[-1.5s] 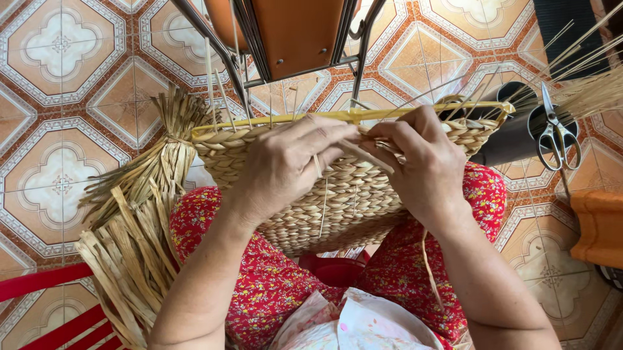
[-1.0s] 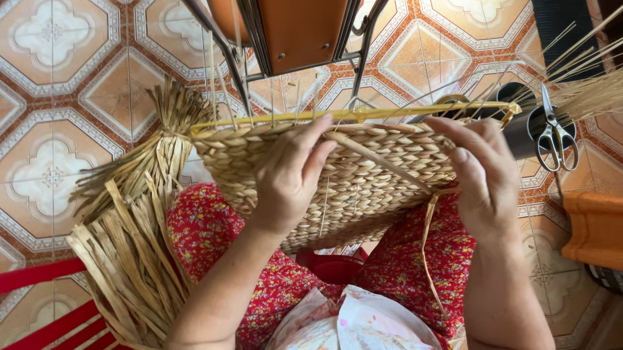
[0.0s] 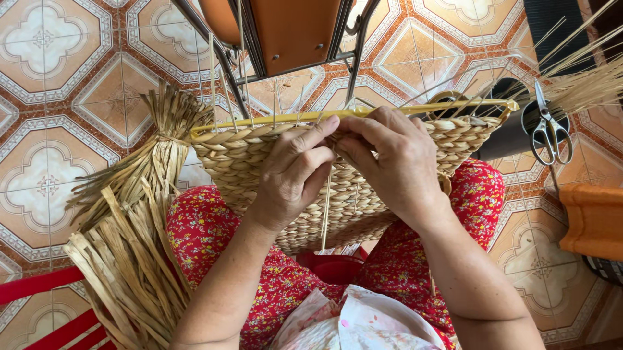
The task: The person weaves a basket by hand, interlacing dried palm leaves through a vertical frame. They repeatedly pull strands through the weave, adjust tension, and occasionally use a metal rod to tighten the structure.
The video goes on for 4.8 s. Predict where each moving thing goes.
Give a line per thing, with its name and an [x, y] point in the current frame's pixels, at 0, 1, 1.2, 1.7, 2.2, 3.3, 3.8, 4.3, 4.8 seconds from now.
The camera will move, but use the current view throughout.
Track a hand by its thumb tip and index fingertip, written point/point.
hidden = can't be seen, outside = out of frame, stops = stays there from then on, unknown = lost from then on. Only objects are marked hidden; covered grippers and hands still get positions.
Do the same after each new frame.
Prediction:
short dried leaf strand: [343, 151] [375, 147] [360, 136] [348, 144] [345, 142] [377, 125] [410, 117] [411, 119] [393, 114]
tapered dried leaf strand: [444, 183] [406, 206] [407, 206] [406, 206] [409, 205] [392, 221] [392, 227] stops
left hand: [332, 156]/[329, 151] [333, 148]/[345, 137] [340, 157]/[341, 147] [330, 157]/[327, 148] [328, 153]/[329, 145] [362, 140]/[370, 129] [395, 140]/[391, 123] [381, 140]/[395, 139] [386, 118]/[386, 102]
right hand: [341, 145]/[347, 124] [398, 138]/[397, 130] [378, 112]/[380, 108] [362, 120]/[354, 111] [359, 121]/[345, 122] [394, 112]/[380, 117] [388, 106]/[369, 104] [391, 101]/[372, 101] [446, 34]/[446, 4]

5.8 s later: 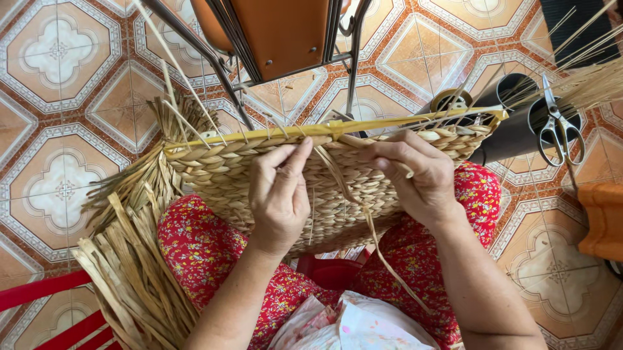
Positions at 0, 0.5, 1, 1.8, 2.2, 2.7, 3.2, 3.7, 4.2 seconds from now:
short dried leaf strand: [360, 144] [375, 151] [372, 158] hidden hidden [360, 161] [371, 182] hidden hidden
tapered dried leaf strand: [371, 224] [374, 225] [417, 249] [477, 181] [470, 176] [462, 183] [436, 205] [421, 227] [428, 240]
left hand: [299, 164]/[307, 142] [311, 154]/[338, 138] [326, 147]/[348, 135] [347, 124]/[348, 120] [348, 143]/[350, 134] [343, 132]/[346, 127] [359, 145]/[371, 122] [355, 142]/[365, 134] [355, 136]/[352, 129]
right hand: [371, 160]/[364, 154] [392, 174]/[391, 157] [385, 174]/[394, 151] [437, 210]/[458, 205] [395, 154]/[391, 141] [415, 150]/[405, 145] [371, 150]/[380, 133] [363, 181]/[366, 168] [369, 143]/[375, 137]

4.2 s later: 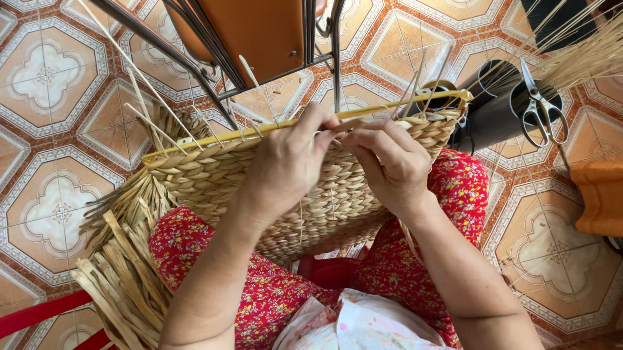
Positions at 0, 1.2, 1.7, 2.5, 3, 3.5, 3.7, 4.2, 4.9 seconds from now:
woven basket on yellow frame: [304, 185] [309, 167] [322, 158] [341, 143] [304, 170] [307, 175] stops
tapered dried leaf strand: [404, 228] [399, 194] [390, 191] [390, 191] [390, 191] [401, 205] [406, 197] [400, 200] [386, 223]
long dried leaf strand: hidden hidden hidden outside [464, 165] [493, 165] [507, 165] [504, 153] [508, 155]
left hand: [335, 134]/[330, 127] [101, 228]/[90, 220] [112, 284]/[107, 281] [144, 241]/[164, 229] [372, 219]/[374, 199] [343, 122]/[341, 106] [340, 128]/[339, 117] [340, 144]/[339, 143] [342, 117]/[335, 113]
right hand: [349, 140]/[353, 134] [390, 99]/[401, 100] unknown

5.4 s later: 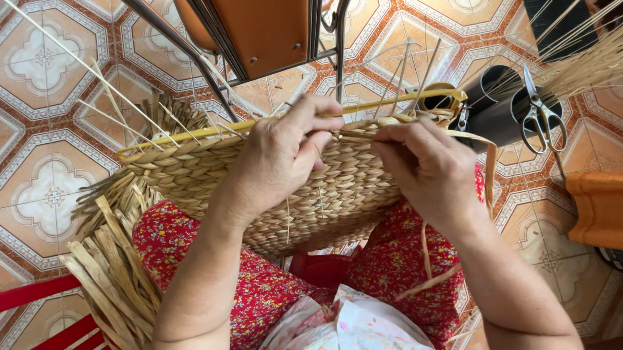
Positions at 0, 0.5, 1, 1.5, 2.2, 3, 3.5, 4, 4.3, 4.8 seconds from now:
tapered dried leaf strand: [424, 238] [481, 91] [430, 117] [424, 128] [442, 126] [457, 118] [457, 117] hidden hidden hidden
long dried leaf strand: [490, 175] [495, 180] [493, 180] [444, 301] [491, 157] [457, 289] [496, 188] [459, 271] [487, 272] [504, 184]
left hand: [332, 134]/[335, 113] [339, 126]/[335, 122] [335, 132]/[337, 125] [344, 126]/[345, 118] [349, 143]/[341, 125] [354, 122]/[349, 118] [354, 128]/[352, 118] [360, 129]/[369, 119] [366, 126]/[373, 116] [370, 127]/[362, 114]
right hand: [379, 144]/[388, 139] [380, 154]/[372, 130] [383, 129]/[386, 117] [390, 138]/[402, 110] [426, 146]/[445, 128] [393, 153]/[395, 131] [389, 129]/[387, 119] [401, 131]/[414, 107] [428, 136]/[446, 132] [390, 176]/[398, 159]

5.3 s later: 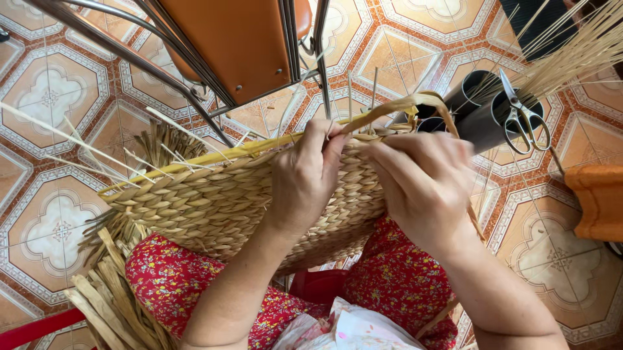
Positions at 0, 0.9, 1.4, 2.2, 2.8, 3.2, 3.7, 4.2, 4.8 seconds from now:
woven basket on yellow frame: [268, 204] [269, 204] [275, 200] [292, 182] [270, 199] stops
long dried leaf strand: [469, 209] [463, 307] [429, 176] [426, 166] [455, 214] [455, 214] [503, 202] [472, 283] [461, 281]
long dried leaf strand: hidden hidden hidden [120, 319] [239, 235] [386, 255] [586, 186] [360, 141] [447, 157]
left hand: [343, 136]/[336, 135] [350, 148]/[349, 133] [220, 172]/[219, 155] [142, 294]/[135, 293] [262, 293]/[256, 282] [367, 274]/[371, 255] [329, 164]/[325, 146] [335, 157]/[337, 147] [339, 164]/[339, 162]
right hand: [374, 149]/[373, 133] [396, 147]/[408, 128] [404, 124]/[405, 127] [419, 98]/[414, 111] [316, 268]/[286, 232] [415, 209]/[383, 206] [526, 194]/[517, 182] [376, 154]/[374, 139] [347, 146]/[353, 129]

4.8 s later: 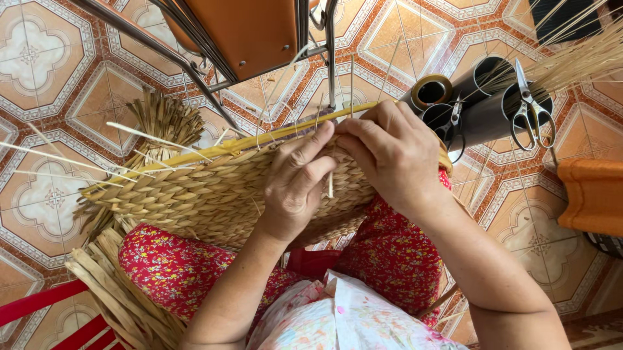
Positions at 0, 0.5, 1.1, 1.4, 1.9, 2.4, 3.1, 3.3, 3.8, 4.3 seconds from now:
long dried leaf strand: [443, 160] [426, 126] [442, 110] [425, 133] [392, 131] [397, 131] [430, 179] [430, 149] [411, 123] [418, 123]
left hand: [333, 157]/[332, 157] [338, 132]/[336, 120] [330, 136]/[338, 127] [335, 132]/[335, 122] [355, 134]/[356, 124] [355, 140]/[350, 121] [360, 129]/[358, 122] [354, 125]/[352, 118] [375, 137]/[379, 120] [357, 149]/[346, 137]
right hand: [341, 139]/[349, 123] [373, 164]/[379, 152] [363, 122]/[368, 84] [390, 119]/[385, 113] [399, 134]/[408, 126] [390, 163]/[403, 147] [379, 120]/[390, 109] [407, 107]/[403, 106] [402, 128]/[423, 110] [416, 144]/[435, 133]

